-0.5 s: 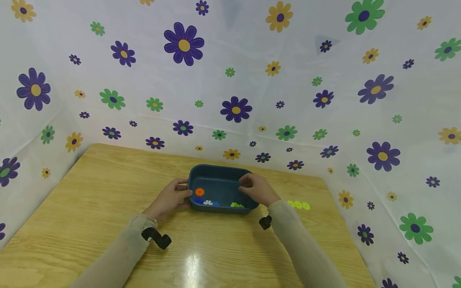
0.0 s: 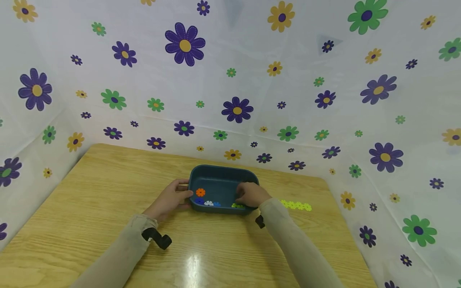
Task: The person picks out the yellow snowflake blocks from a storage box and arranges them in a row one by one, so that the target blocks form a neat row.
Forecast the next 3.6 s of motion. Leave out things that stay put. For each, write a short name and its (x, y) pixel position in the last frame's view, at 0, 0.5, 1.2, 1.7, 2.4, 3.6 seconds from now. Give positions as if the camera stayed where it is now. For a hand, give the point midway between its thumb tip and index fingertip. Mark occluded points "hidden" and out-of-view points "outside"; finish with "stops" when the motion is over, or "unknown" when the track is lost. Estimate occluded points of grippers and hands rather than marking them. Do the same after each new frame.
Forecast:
yellow snowflake block: (235, 206) (233, 204) (230, 202) (235, 193) (295, 195) (315, 207)
right hand: (237, 197) (232, 201) (232, 199) (236, 188) (296, 190) (315, 203)

